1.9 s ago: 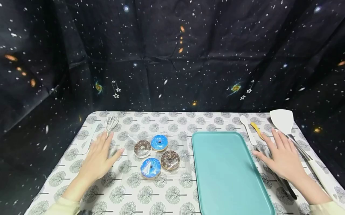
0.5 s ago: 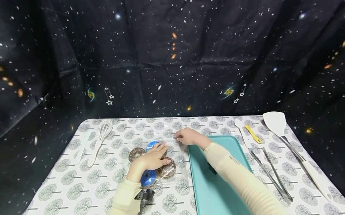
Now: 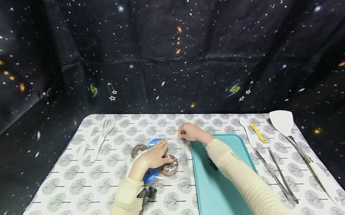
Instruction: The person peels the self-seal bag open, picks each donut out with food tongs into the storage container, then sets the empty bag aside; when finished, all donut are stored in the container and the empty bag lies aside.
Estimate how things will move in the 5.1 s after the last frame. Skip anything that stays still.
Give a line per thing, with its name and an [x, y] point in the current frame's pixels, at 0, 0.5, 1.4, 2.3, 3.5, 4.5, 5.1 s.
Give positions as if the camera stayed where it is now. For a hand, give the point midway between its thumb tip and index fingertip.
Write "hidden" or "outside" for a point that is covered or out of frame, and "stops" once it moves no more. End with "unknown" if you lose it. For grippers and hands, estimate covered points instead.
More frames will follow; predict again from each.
left hand: [169, 149] [168, 150] [168, 149] [168, 150] [167, 149] [167, 149] [160, 148]
right hand: [177, 136] [185, 137] [182, 143] [180, 149] [182, 158] [190, 170] [201, 173]

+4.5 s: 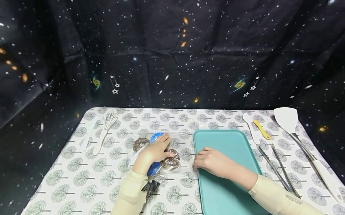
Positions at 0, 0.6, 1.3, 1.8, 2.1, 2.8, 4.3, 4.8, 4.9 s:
metal food tongs: [279, 170] [279, 170] [279, 170] [279, 170] [279, 170] [279, 170] [269, 158] [260, 146] [248, 150]
left hand: [170, 144] [164, 143] [154, 147] [157, 145] [158, 144] [155, 141] stops
right hand: [193, 166] [205, 168] [213, 167] [214, 156] [215, 154] [242, 162] [272, 163] [260, 147] [250, 150]

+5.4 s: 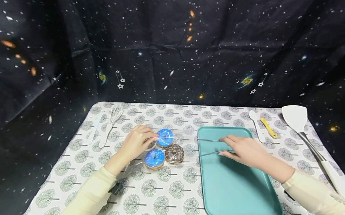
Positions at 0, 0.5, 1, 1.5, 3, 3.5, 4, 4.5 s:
metal food tongs: [218, 146] [211, 144] [207, 146] [196, 148] [191, 151] [191, 152] [190, 150] [198, 152]
right hand: [217, 147] [210, 144] [207, 145] [197, 149] [196, 154] [196, 155] [198, 157] [205, 157]

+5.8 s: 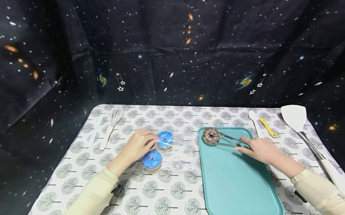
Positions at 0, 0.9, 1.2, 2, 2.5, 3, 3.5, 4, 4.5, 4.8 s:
metal food tongs: [231, 141] [242, 143] [241, 148] [208, 146] [214, 143] [201, 145] [188, 143] [184, 145] stops
right hand: [234, 145] [243, 145] [243, 152] [211, 147] [216, 144] [205, 144] [190, 142] [187, 145] stops

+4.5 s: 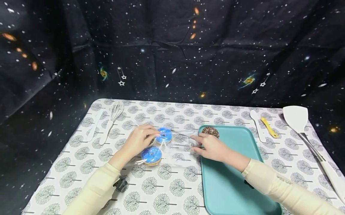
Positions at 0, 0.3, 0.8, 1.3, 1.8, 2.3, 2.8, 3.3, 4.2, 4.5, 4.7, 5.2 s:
metal food tongs: [185, 142] [184, 142] [183, 141] [182, 141] [195, 141] [222, 148] [251, 149] [263, 149] [267, 151] [256, 152] [244, 150] [211, 150]
blue iced donut: [164, 136] [164, 135] [164, 135] [163, 134] [175, 135] [200, 139] [230, 136] [243, 136] [241, 138] stops
right hand: [188, 141] [188, 142] [186, 142] [185, 142] [199, 144] [228, 151] [257, 156] [269, 156] [271, 157] [257, 155] [246, 154] [214, 152]

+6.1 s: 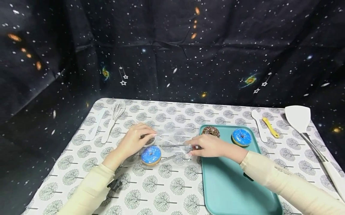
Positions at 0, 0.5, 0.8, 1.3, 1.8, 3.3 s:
metal food tongs: [179, 150] [172, 152] [170, 152] [174, 151] [197, 152] [256, 198]
blue iced donut: [151, 155] [151, 155] [148, 154] [154, 153] [175, 151] [224, 193]
right hand: [184, 148] [178, 149] [177, 150] [183, 150] [205, 152] [261, 199]

